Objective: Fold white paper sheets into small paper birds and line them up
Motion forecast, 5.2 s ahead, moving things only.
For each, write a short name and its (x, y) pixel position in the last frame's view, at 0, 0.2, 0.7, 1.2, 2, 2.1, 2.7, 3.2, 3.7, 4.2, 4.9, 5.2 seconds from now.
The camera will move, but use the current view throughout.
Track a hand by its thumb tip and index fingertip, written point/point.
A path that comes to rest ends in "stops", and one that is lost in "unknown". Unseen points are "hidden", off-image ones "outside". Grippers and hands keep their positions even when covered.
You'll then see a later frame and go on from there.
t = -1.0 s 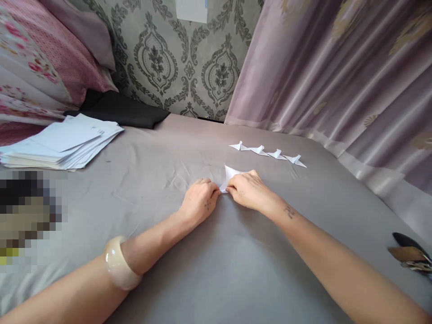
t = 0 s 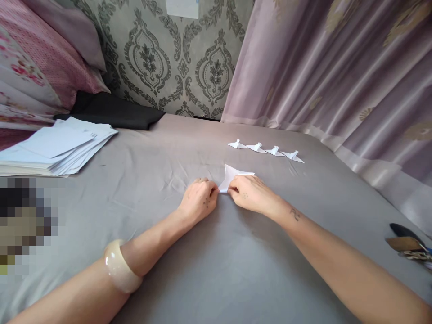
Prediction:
left hand: (215, 190)/(216, 195) (216, 191)/(216, 196) (215, 191)/(215, 198) (214, 190)/(220, 193) (223, 204)/(224, 203) (222, 204)/(225, 199) (219, 201)/(232, 192) (222, 201)/(230, 195) (223, 198)/(225, 182) (234, 181)/(223, 184) unknown
right hand: (234, 190)/(236, 200) (234, 189)/(235, 197) (230, 189)/(231, 190) (231, 189)/(230, 186) (234, 186)/(231, 186) (237, 179)/(232, 183) (247, 193)/(236, 188) (243, 197)/(233, 193) (242, 200)/(234, 189) (239, 204)/(230, 196) (246, 200)/(237, 191) (246, 201)/(235, 187)

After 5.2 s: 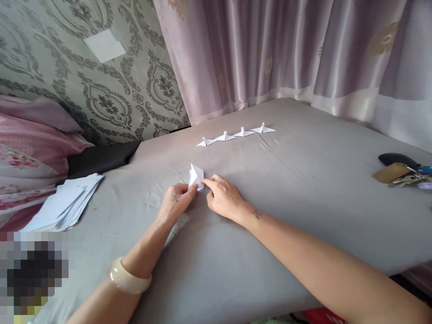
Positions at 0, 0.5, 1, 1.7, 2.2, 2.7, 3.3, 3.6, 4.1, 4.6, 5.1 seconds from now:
white folded paper bird: (196, 176) (196, 178) (194, 179) (192, 180) (191, 181) (189, 181) (194, 180) (193, 180) (195, 177) (176, 172) (170, 179)
left hand: (200, 184)/(197, 196) (193, 185)/(192, 195) (190, 188)/(189, 195) (189, 192)/(186, 198) (178, 185)/(177, 194) (179, 186)/(178, 193) (181, 191)/(187, 189) (184, 193)/(190, 185) (188, 190)/(195, 185) (157, 186)/(165, 183) (166, 201)/(162, 202)
right hand: (212, 193)/(201, 184) (213, 194)/(201, 189) (212, 194)/(198, 192) (208, 196)/(197, 193) (208, 198)/(194, 195) (204, 202)/(188, 198) (208, 191)/(201, 182) (208, 187)/(199, 178) (205, 184)/(197, 176) (195, 179)/(188, 170) (187, 192)/(179, 194)

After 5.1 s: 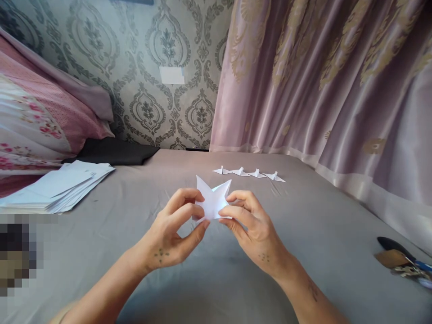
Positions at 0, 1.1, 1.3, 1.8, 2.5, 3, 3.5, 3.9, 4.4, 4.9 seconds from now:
white folded paper bird: (213, 201) (215, 203) (216, 204) (215, 202) (216, 202) (219, 208) (220, 214) (217, 219) (215, 215) (208, 204)
left hand: (202, 221)/(202, 221) (212, 219)/(219, 214) (212, 217)/(219, 213) (208, 209)/(210, 206) (207, 206)/(203, 207) (214, 218)/(217, 217) (211, 223)/(222, 222) (210, 222)/(224, 216) (210, 214)/(217, 212) (206, 200)/(210, 201)
right hand: (225, 219)/(220, 219) (226, 219)/(217, 214) (224, 219)/(217, 207) (226, 214)/(222, 204) (226, 209)/(232, 202) (227, 209)/(225, 209) (227, 215)/(226, 200) (228, 215)/(218, 202) (224, 214)/(223, 211) (237, 206)/(234, 201)

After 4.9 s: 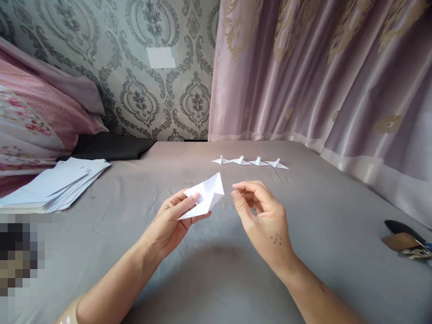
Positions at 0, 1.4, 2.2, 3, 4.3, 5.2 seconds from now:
white folded paper bird: (205, 196) (208, 204) (217, 197) (214, 207) (205, 199) (214, 190)
left hand: (202, 192)/(206, 193) (206, 199)/(203, 200) (210, 208)/(212, 210) (212, 211)/(212, 210) (186, 192)/(184, 184) (203, 209)/(210, 202)
right hand: (234, 197)/(231, 192) (223, 203)/(224, 193) (226, 198)/(226, 196) (220, 205)/(217, 208) (219, 205)/(218, 207) (219, 205)/(216, 204)

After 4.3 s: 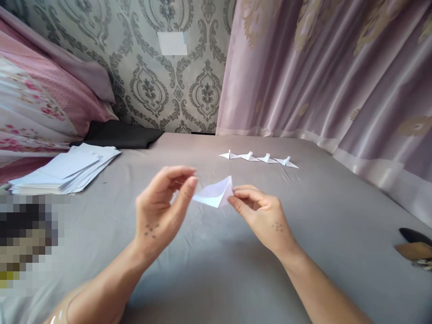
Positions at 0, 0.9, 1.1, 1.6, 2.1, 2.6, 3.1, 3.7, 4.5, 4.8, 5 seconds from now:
white folded paper bird: (216, 193) (227, 184) (223, 190) (224, 189) (225, 189) (220, 196) (221, 193) (226, 190) (223, 192) stops
left hand: (198, 184)/(197, 176) (215, 202)/(223, 196) (215, 201)/(226, 201) (221, 201)/(226, 199) (214, 197)/(210, 186) (208, 192)/(214, 184) (208, 190)/(211, 196) (203, 186)/(206, 178) (217, 196)/(220, 194) (216, 192)/(220, 195) (216, 196)/(221, 197)

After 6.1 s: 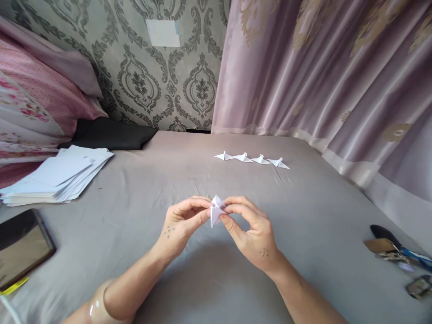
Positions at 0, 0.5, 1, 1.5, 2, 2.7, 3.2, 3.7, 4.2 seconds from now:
right hand: (224, 217)/(220, 215) (223, 215)/(221, 214) (223, 206)/(220, 208) (223, 207)/(221, 206) (222, 210)/(224, 207) (225, 212)/(220, 210) (224, 215)/(219, 216) (223, 218)/(220, 218) (221, 222)/(220, 223)

